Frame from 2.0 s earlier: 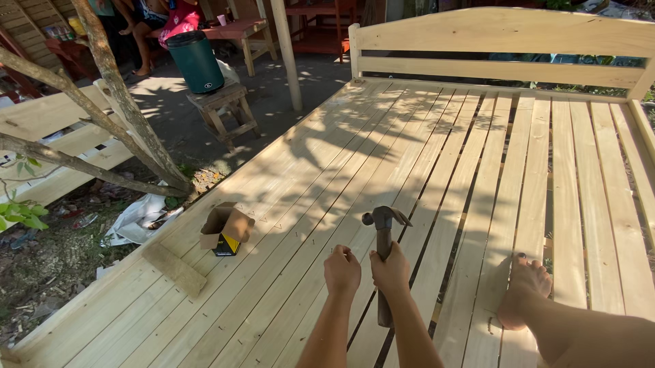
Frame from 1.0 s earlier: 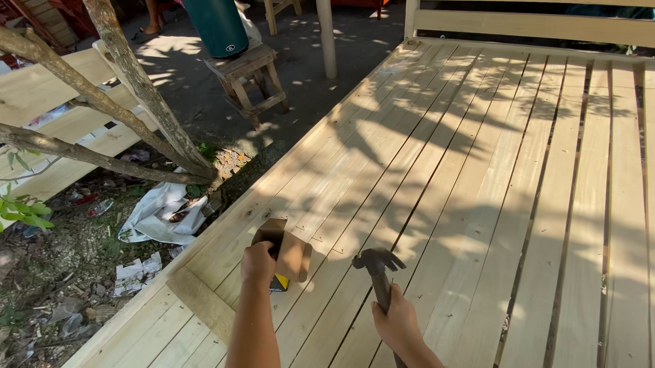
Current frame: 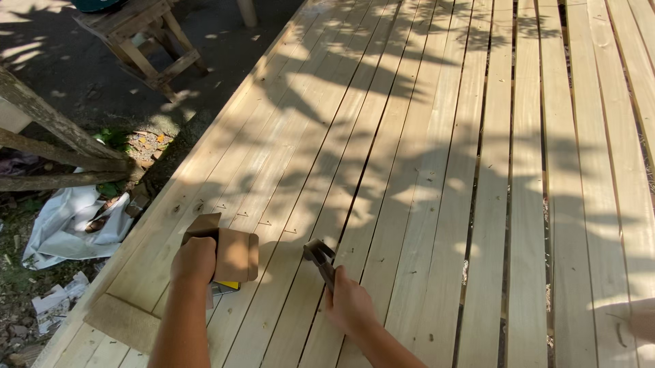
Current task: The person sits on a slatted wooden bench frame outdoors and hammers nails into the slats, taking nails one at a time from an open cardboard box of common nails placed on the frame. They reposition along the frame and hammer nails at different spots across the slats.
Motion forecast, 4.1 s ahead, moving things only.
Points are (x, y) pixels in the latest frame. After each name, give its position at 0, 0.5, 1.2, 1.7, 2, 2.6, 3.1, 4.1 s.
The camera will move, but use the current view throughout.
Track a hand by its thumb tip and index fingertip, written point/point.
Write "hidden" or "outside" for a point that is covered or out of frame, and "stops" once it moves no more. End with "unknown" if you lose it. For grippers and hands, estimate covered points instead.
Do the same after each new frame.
claw hammer: (327, 271) (367, 279) (480, 304) (480, 307) (481, 306) (482, 305) (474, 316) (474, 310)
small steel nail: hidden (320, 266) (424, 281) (425, 281) (426, 282) (428, 284) (430, 284) (436, 284)
left hand: (205, 255)/(208, 256) (322, 266)/(313, 268) (423, 281)/(422, 281) (424, 279)/(421, 280) (425, 280)/(421, 281) (428, 284)/(423, 284) (428, 284)/(426, 284) (405, 282)/(406, 275)
right hand: (330, 291)/(337, 284) (359, 293)/(369, 290) (465, 309)/(470, 313) (465, 312)/(470, 313) (465, 311)/(470, 312) (466, 311)/(472, 314) (463, 329)/(480, 329) (468, 327)/(483, 320)

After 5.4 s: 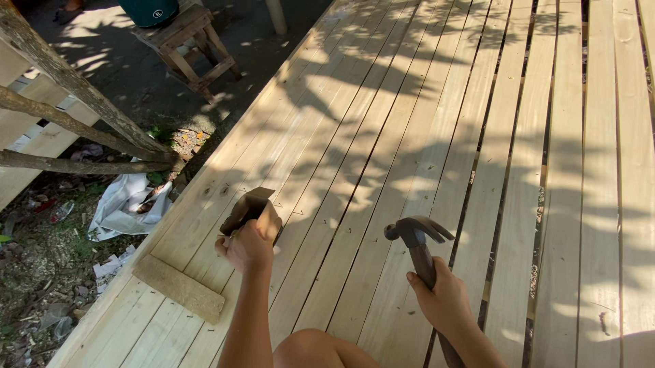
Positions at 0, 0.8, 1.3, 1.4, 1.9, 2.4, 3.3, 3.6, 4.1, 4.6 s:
claw hammer: (423, 262) (505, 258) (489, 258) (488, 262) (503, 271) (512, 297) (507, 308) stops
open cardboard box of nails: (253, 217) (450, 201) stops
small steel nail: hidden hidden hidden hidden hidden (410, 237) (439, 269) (445, 268) (449, 273) (452, 275)
left hand: (262, 232)/(261, 237) (426, 194)/(433, 192) (425, 200)/(428, 194) (426, 200)/(427, 193) (427, 187)/(429, 182) (413, 237)/(413, 244) (440, 270)/(440, 268) (448, 270)/(445, 271) (453, 272)/(448, 273) (454, 276)/(452, 264)
right hand: (409, 272)/(423, 272) (486, 265)/(491, 273) (467, 267)/(473, 275) (466, 270)/(474, 276) (478, 278)/(484, 290) (492, 293)/(499, 302) (488, 303)/(492, 311) stops

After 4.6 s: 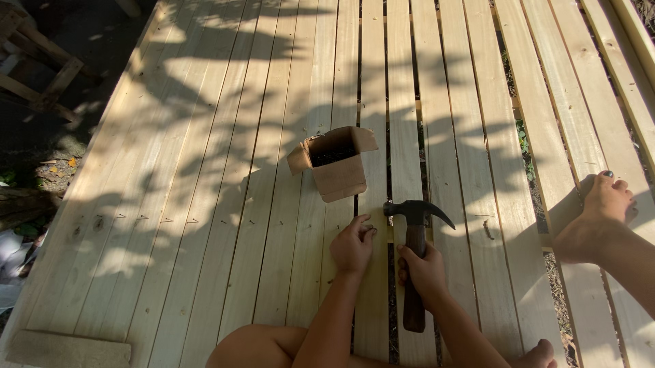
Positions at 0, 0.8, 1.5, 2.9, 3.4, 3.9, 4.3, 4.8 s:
claw hammer: (416, 242) (412, 243) (413, 241) (408, 191) (392, 202) (396, 203) (395, 204) (393, 212)
small steel nail: (370, 228) (372, 230) (364, 240) hidden hidden hidden hidden hidden
left hand: (372, 229)/(367, 218) (379, 230)/(358, 203) (367, 238)/(358, 239) (325, 159)/(330, 160) stops
right hand: (398, 248)/(405, 252) (401, 255)/(419, 248) (402, 253)/(416, 246) (395, 205)/(400, 207) (382, 216)/(385, 217) (386, 215)/(390, 216) (385, 218)/(389, 217) (383, 224)/(386, 225)

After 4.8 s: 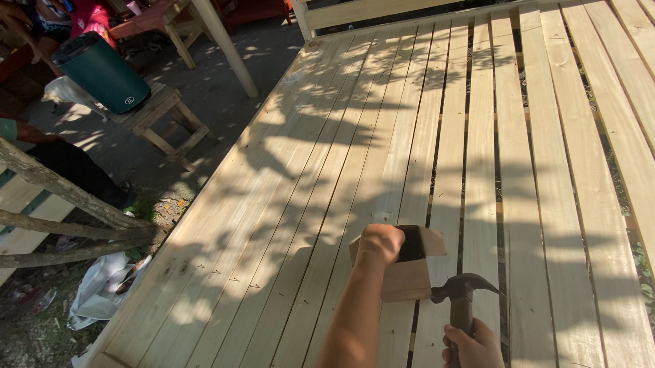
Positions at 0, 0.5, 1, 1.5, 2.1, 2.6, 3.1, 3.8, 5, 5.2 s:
claw hammer: (462, 315) (461, 312) (451, 311) (473, 300) (492, 294) (547, 335) (522, 366) (520, 347) stops
small steel nail: hidden hidden hidden (398, 240) (445, 324) outside outside (421, 344) (408, 326) (427, 331)
left hand: (389, 244)/(393, 245) (390, 242)/(395, 244) (391, 241)/(394, 244) (393, 240)/(389, 241) (432, 323)/(438, 335) outside outside (429, 346)/(430, 345) (411, 326)/(409, 325) (434, 330)/(431, 329)
right hand: (448, 327)/(452, 329) (448, 325)/(452, 327) (438, 326)/(442, 327) (452, 306)/(456, 311) (459, 313)/(474, 306) (508, 354)/(525, 345) outside (515, 348)/(525, 348) (518, 355)/(526, 358) (518, 357)/(526, 358)

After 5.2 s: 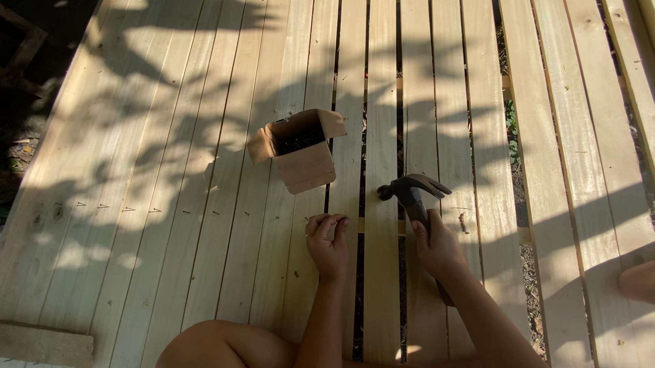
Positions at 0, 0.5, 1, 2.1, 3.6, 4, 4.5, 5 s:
claw hammer: (419, 217) (420, 215) (420, 215) (420, 214) (419, 214) (419, 214) (424, 227) (432, 239)
small steel nail: (341, 219) (375, 222) (380, 223) hidden (380, 220) (382, 221) (385, 218) (388, 217)
left hand: (347, 217)/(345, 216) (373, 222)/(372, 223) (379, 223)/(376, 226) (369, 227)/(370, 227) (376, 222)/(377, 222) (379, 222)/(379, 221) (386, 219)/(383, 219) (389, 216)/(387, 217)
right hand: (415, 221)/(422, 221) (418, 220)/(426, 220) (417, 218)/(425, 219) (417, 218)/(425, 218) (417, 219)/(426, 218) (416, 220)/(425, 218) (413, 239)/(431, 237) (417, 251)/(438, 250)

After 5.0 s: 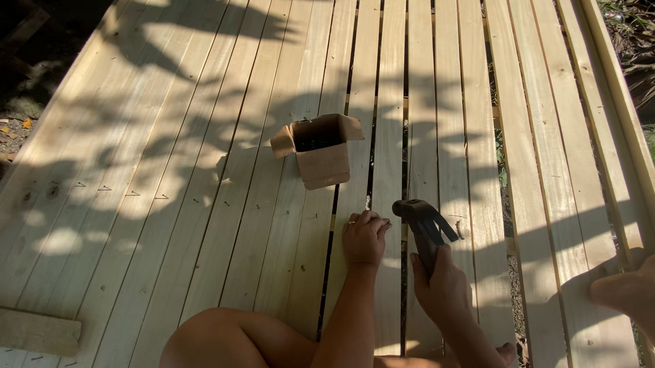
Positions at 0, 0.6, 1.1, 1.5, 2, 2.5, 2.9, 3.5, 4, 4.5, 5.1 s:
claw hammer: (428, 245) (436, 252) (415, 251) (440, 253) (414, 256) (428, 236) (388, 200) (377, 185) (377, 184) (366, 182) (428, 212)
left hand: (386, 223)/(385, 224) (375, 250)/(360, 236) (372, 253)/(366, 248) (372, 255)/(363, 250) (371, 255)/(365, 250) (371, 249)/(361, 241) (367, 239)/(356, 226) (312, 140)/(316, 137) (310, 139)/(311, 140) (315, 134)/(311, 133) (350, 187)/(353, 180)
right hand: (413, 256)/(433, 256) (423, 260)/(437, 265) (403, 263)/(417, 257) (424, 261)/(442, 254) (406, 268)/(422, 261) (415, 245)/(430, 245) (381, 205)/(395, 210) (373, 191)/(383, 198) (371, 192)/(381, 199) (360, 191)/(371, 193) (420, 210)/(421, 220)

